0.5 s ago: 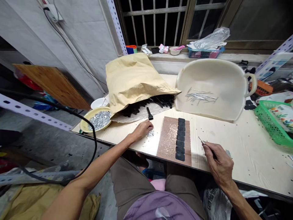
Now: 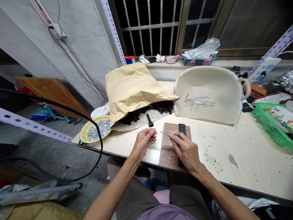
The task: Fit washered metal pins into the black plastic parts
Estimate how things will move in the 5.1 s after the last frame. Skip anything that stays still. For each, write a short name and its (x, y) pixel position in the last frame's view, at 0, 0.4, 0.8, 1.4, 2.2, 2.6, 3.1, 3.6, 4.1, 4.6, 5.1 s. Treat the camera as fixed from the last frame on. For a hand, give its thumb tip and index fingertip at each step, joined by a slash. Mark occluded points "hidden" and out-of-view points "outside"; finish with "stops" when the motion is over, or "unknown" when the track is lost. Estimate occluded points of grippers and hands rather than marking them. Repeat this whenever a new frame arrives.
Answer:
thin metal pin: (164, 134) (165, 134) (168, 136) (172, 137) (174, 138) (174, 139) (174, 138) (179, 139) (186, 127) (184, 143) (186, 127)
left hand: (156, 130)/(155, 132) (160, 131)/(161, 130) (165, 134)/(163, 134) (171, 135)/(169, 138) (175, 137)/(171, 138) (175, 136)/(171, 139) (174, 137)/(170, 138) (176, 137)/(172, 139) (177, 141)/(177, 133) (173, 141)/(176, 133) (173, 141)/(176, 133)
right hand: (173, 141)/(168, 134) (173, 139)/(168, 134) (176, 141)/(173, 137) (178, 141)/(176, 139) (178, 139)/(177, 143) (178, 141)/(176, 141) (177, 143)/(177, 138) (187, 142)/(184, 141) (194, 131)/(192, 132) (193, 135)/(189, 136) (193, 130)/(191, 132)

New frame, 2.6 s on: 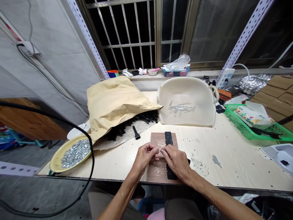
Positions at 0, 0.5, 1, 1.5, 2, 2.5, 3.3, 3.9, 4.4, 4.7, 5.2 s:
thin metal pin: (160, 150) (160, 149) (165, 149) (172, 135) (172, 152) (172, 135) (171, 138) (172, 143) (174, 137) (176, 141) (176, 147)
left hand: (159, 148)/(157, 150) (159, 148)/(156, 149) (161, 147)/(158, 150) (163, 151)/(163, 143) (161, 151)/(162, 143) (161, 151)/(163, 143) (161, 151)/(163, 143) (162, 152)/(164, 144) (162, 152)/(164, 144) (171, 149)/(172, 141) (173, 148)/(174, 148)
right hand: (164, 151)/(163, 152) (163, 153)/(163, 149) (173, 151)/(170, 151) (179, 138)/(178, 138) (179, 142)/(176, 143) (179, 137)/(177, 139) (178, 136)/(177, 138) (179, 142)/(179, 144) (181, 138)/(180, 140) (182, 144)/(181, 143) (180, 151)/(182, 151)

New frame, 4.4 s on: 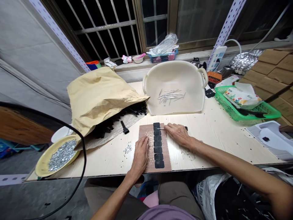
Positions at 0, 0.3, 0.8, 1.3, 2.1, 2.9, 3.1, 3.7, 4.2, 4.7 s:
thin metal pin: (162, 129) (162, 133) (162, 139) (165, 133) (160, 138) hidden hidden hidden hidden hidden
black plastic part: (125, 128) (125, 128) (125, 128) (125, 128) (125, 128) (124, 129) (126, 129) (102, 132) (110, 132) hidden
left hand: (149, 146)/(150, 138) (157, 142)/(158, 134) (159, 141)/(160, 140) (156, 136)/(158, 129) (149, 144)/(147, 132) (117, 132)/(125, 126) (122, 130)/(126, 128) (110, 127)/(114, 129) (114, 128)/(119, 129) (117, 131)/(119, 123)
right hand: (168, 130)/(167, 131) (168, 135)/(167, 135) (166, 142)/(169, 142) (171, 133)/(174, 135) (164, 135)/(170, 137) unknown

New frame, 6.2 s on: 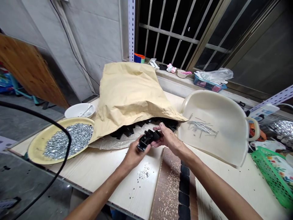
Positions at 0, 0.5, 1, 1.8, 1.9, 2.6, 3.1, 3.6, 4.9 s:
bunch of black plastic parts: (149, 139) (137, 137) (137, 139) (152, 137) (148, 135) (163, 134) (161, 134) (176, 142) (171, 138)
black plastic part: hidden hidden (163, 125) (172, 136) (170, 138) stops
thin metal pin: hidden hidden hidden hidden hidden hidden (206, 118) (208, 127) (210, 121)
left hand: (152, 145)/(151, 142) (144, 140)/(146, 137) (145, 139)/(144, 135) (163, 142)/(159, 137) (162, 140)/(158, 134) (176, 141)/(169, 132) (172, 142)/(169, 136) (192, 152)/(185, 142) (175, 144)/(172, 140)
right hand: (161, 124)/(153, 129) (162, 124)/(160, 121) (163, 130)/(163, 124) (175, 150)/(170, 146) (189, 143)/(183, 141) (205, 128)/(199, 126) (206, 124)/(206, 115) (204, 133)/(209, 121) (221, 119)/(224, 113)

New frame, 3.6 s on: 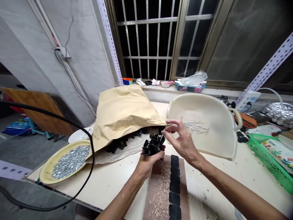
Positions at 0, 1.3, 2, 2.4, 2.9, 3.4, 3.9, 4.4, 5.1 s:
bunch of black plastic parts: (153, 145) (154, 143) (154, 144) (146, 140) (146, 136) (154, 138) (143, 134) (145, 133) (152, 135)
thin metal pin: (168, 127) (173, 122) hidden hidden hidden hidden hidden hidden hidden
thin metal pin: hidden hidden hidden hidden (186, 118) (162, 127) hidden hidden hidden
left hand: (166, 151)/(163, 144) (159, 148)/(156, 145) (158, 147)/(155, 144) (157, 139)/(152, 136) (155, 141)/(153, 139) (162, 144)/(160, 140) (151, 139)/(147, 137) (150, 137)/(148, 136) (156, 143)/(155, 140)
right hand: (166, 133)/(167, 123) (179, 119)/(182, 113) (174, 124)/(171, 120) (193, 129)/(191, 130) (186, 119)/(188, 110) (161, 130)/(159, 124) (188, 128)/(185, 128) (181, 129)/(182, 129) (171, 120)/(174, 108)

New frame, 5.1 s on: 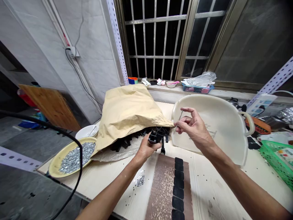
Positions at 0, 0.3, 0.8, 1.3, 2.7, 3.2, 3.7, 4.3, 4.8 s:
bunch of black plastic parts: (156, 136) (159, 142) (156, 139) (142, 128) (163, 135) (157, 130) (166, 133) (171, 137) (155, 124)
thin metal pin: (180, 117) (161, 131) hidden hidden hidden hidden hidden hidden hidden
left hand: (161, 144)/(160, 141) (165, 151)/(162, 144) (163, 146)/(159, 141) (152, 132)/(147, 128) (171, 145)/(169, 137) (162, 135)/(159, 133) (176, 141)/(174, 136) (184, 146)/(179, 140) (164, 134)/(162, 135)
right hand: (177, 122)/(181, 109) (164, 132)/(165, 121) (170, 131)/(168, 127) (197, 128)/(195, 129) (167, 131)/(164, 124) (185, 131)/(185, 122) (175, 131)/(167, 122) (177, 139)/(175, 125) (201, 150)/(200, 138)

